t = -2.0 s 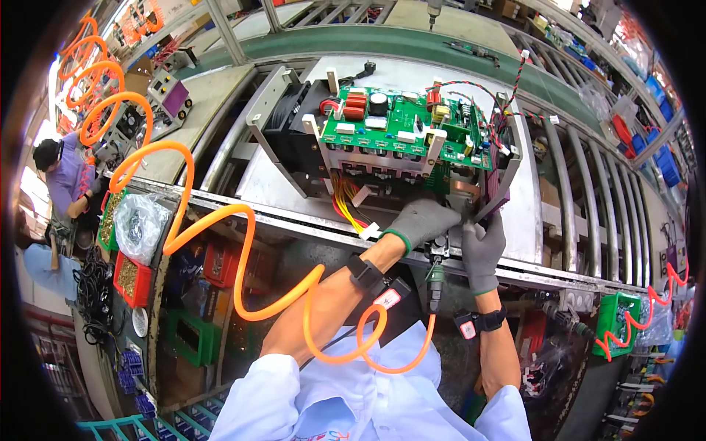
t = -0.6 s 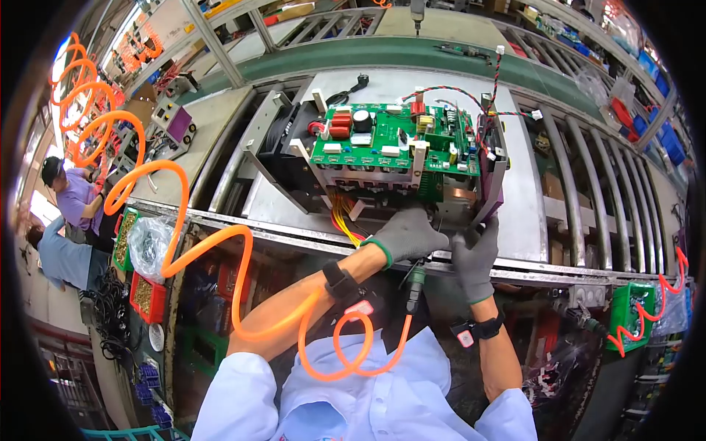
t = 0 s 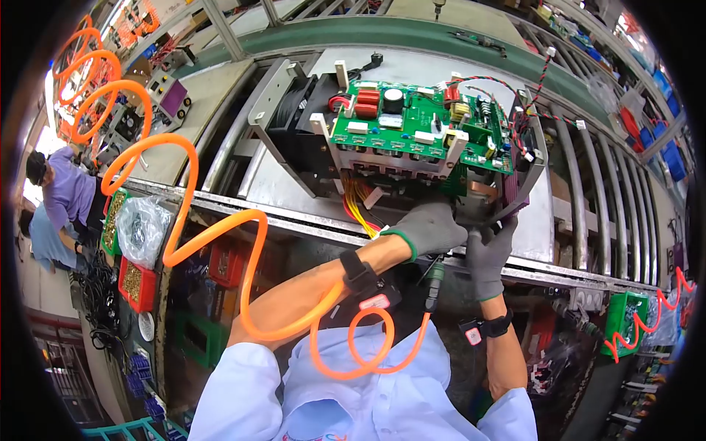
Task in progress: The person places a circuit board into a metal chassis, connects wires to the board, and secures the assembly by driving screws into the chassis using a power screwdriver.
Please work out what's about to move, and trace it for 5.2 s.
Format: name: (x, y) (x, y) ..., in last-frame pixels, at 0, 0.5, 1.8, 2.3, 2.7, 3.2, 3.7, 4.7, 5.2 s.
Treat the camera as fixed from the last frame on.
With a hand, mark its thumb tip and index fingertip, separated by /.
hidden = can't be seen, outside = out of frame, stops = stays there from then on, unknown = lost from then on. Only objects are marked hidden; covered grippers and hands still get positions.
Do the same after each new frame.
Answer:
metal chassis with green circuit board: (399, 141) (407, 138) (406, 143) (406, 143) (521, 164) (622, 220) hidden hidden hidden
white pallet board: (289, 193) (289, 193) (289, 193) (380, 92) (447, 129) (587, 176) (643, 207) stops
dark air screwdriver with orange hose: (436, 280) (436, 280) (185, 210) (182, 205) (173, 204) stops
beige pallet board: (199, 116) (199, 116) (199, 116) (199, 116) (181, 114) (188, 113) (190, 115) (203, 117) (235, 120)
left hand: (458, 235)/(443, 234) (461, 233)/(443, 230) (185, 203)/(190, 208) (180, 212)/(188, 210) (206, 141)/(209, 145) (207, 132)/(191, 141) (219, 133)/(198, 140) (252, 128)/(226, 133) (351, 142)/(318, 156)
right hand: (477, 228)/(507, 204) (478, 229)/(508, 204) (257, 224)/(254, 201) (242, 211)/(250, 193) (334, 231)/(344, 211) (536, 256)/(539, 246) (541, 259)/(546, 241) (541, 259)/(545, 240) (363, 260)/(356, 247)

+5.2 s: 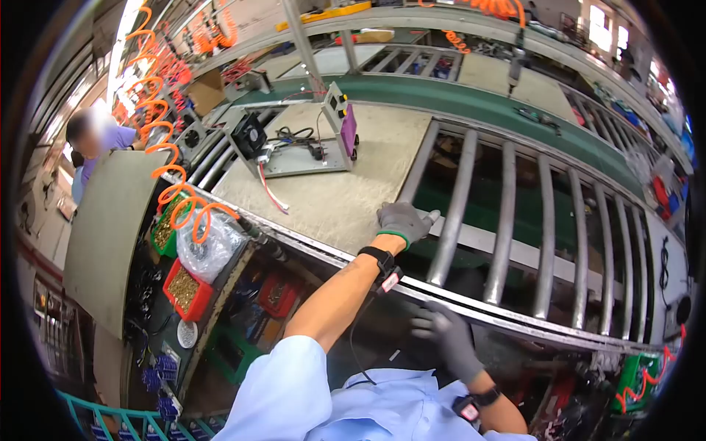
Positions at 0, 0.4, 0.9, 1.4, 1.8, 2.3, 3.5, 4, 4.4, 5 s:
beige pallet board: (331, 171) (338, 167) (332, 175) (339, 181) (370, 187) (432, 206) (446, 196) stops
open metal chassis with fan, purple panel and power cord: (300, 149) (300, 149) (300, 149) (300, 149) (300, 149) (300, 149) (470, 206) (471, 265) (469, 269) (482, 256)
left hand: (436, 215)/(402, 220) (437, 215)/(401, 205) (369, 200)/(353, 184) (377, 215)/(356, 191) (426, 228)/(400, 203) (518, 266)/(497, 242) (404, 213)/(394, 195) (404, 228)/(400, 207) (400, 236)/(396, 211) (413, 212)/(404, 202)
right hand: (438, 317)/(430, 305) (397, 292)/(391, 294) (375, 259)/(385, 247) (377, 270)/(388, 235) (425, 288)/(438, 251) (488, 332)/(498, 317) (542, 229)/(549, 218) (530, 225)/(538, 214) (482, 198)/(476, 176) (463, 244)/(457, 233)

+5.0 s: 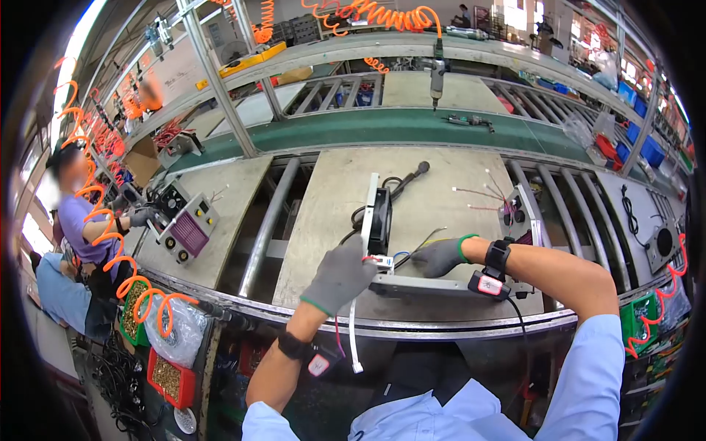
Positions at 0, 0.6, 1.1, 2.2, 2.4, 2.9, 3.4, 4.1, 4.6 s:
open metal chassis with fan, purple panel and power cord: (447, 276) (462, 288) (445, 270) (417, 272) (424, 269) (427, 263) (422, 258) (431, 262) (431, 262)
left hand: (368, 259)/(357, 252) (395, 266)/(380, 265) (347, 274)/(345, 274) (170, 373)/(165, 367) (178, 378)/(174, 369) (173, 374)/(173, 377) (168, 376)/(167, 377) (175, 366)/(172, 363) (461, 311)/(461, 308)
right hand: (425, 272)/(416, 261) (453, 302)/(465, 287) (430, 284)/(449, 269) (385, 289)/(376, 247) (355, 285)/(340, 242) (435, 278)/(441, 251) (445, 272)/(444, 247) (601, 339)/(609, 327) (585, 350)/(591, 352)

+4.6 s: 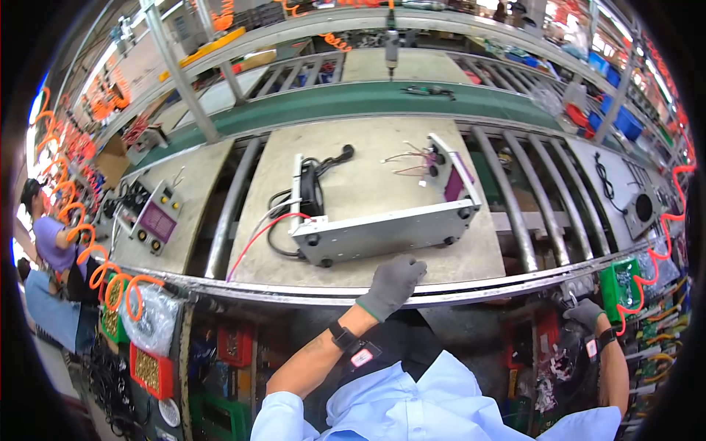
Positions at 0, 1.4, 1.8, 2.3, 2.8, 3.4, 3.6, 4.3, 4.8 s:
silver air screwdriver with red hose: (574, 303) (426, 330) (378, 333) (356, 333) (383, 334) (382, 331) (387, 333) (412, 325) (432, 310)
left hand: (420, 274)/(420, 271) (385, 275)/(390, 281) (331, 289)/(336, 297) (185, 310)/(191, 317) (142, 310)/(142, 315) (146, 317)/(143, 314) (142, 317)/(143, 315) (142, 324)/(143, 321) (345, 300)/(351, 295)
right hand: (565, 315)/(571, 317) (428, 358)/(430, 337) (389, 364)/(387, 349) (366, 364)/(368, 351) (388, 365)/(387, 344) (391, 364)/(391, 346) (396, 365)/(396, 347) (417, 357)/(418, 340) (431, 345)/(437, 329)

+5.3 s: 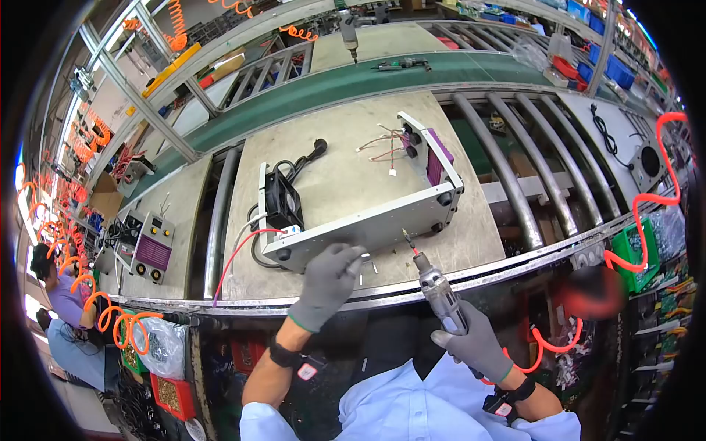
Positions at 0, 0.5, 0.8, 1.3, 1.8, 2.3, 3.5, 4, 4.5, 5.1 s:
silver air screwdriver with red hose: (440, 298) (428, 290) (427, 290) (418, 287) (414, 287) (463, 308) (402, 326) (380, 313) (356, 309) (342, 309)
left hand: (360, 261)/(362, 250) (371, 193)/(374, 193) (383, 199)/(381, 201) (388, 205)/(387, 206) (392, 203)/(389, 209) (418, 265)/(417, 258) (367, 281)/(371, 285) (328, 269)/(329, 264) (320, 217)/(317, 219) (327, 224)/(320, 228)
right hand: (435, 336)/(446, 322) (422, 328)/(432, 313) (419, 327)/(430, 312) (415, 323)/(421, 323) (409, 321)/(416, 323) (457, 339)/(460, 332) (402, 361)/(408, 351) (376, 346)/(386, 336) (351, 343)/(361, 337) (338, 340)/(344, 345)

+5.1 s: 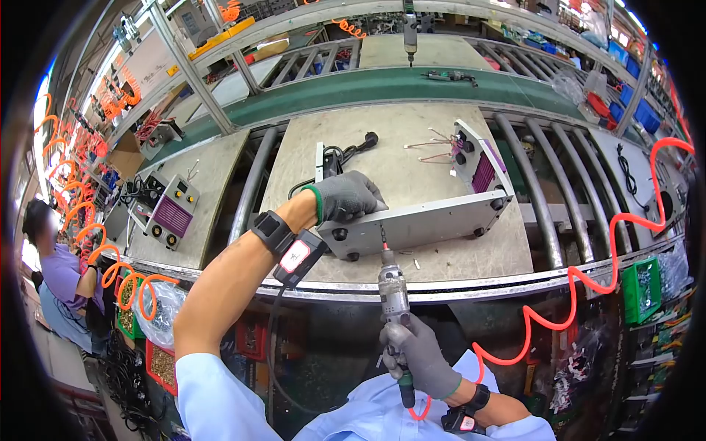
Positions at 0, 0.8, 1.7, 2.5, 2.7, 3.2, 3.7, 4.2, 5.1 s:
open metal chassis with fan, purple panel and power cord: (416, 223) (422, 217) (422, 217) (422, 217) (422, 217) (422, 217) (422, 217) (422, 217) (434, 221)
silver air screwdriver with red hose: (394, 295) (440, 313) (497, 316) (461, 325) (461, 333) (457, 332) (467, 292) (463, 293) (456, 291)
left hand: (387, 211)/(377, 214) (437, 267)/(438, 252) (452, 266)/(452, 259) (439, 264)/(436, 274) (428, 278)/(426, 284) (424, 284)/(423, 289) (423, 261)/(421, 256) (433, 161)/(429, 167) (441, 222)/(434, 226)
right hand: (387, 327)/(388, 333) (433, 344)/(435, 336) (487, 340)/(489, 336) (460, 356)/(466, 340) (465, 365)/(462, 359) (460, 363)/(464, 345) (465, 316)/(465, 316) (460, 316)/(462, 315) (452, 311)/(452, 313)

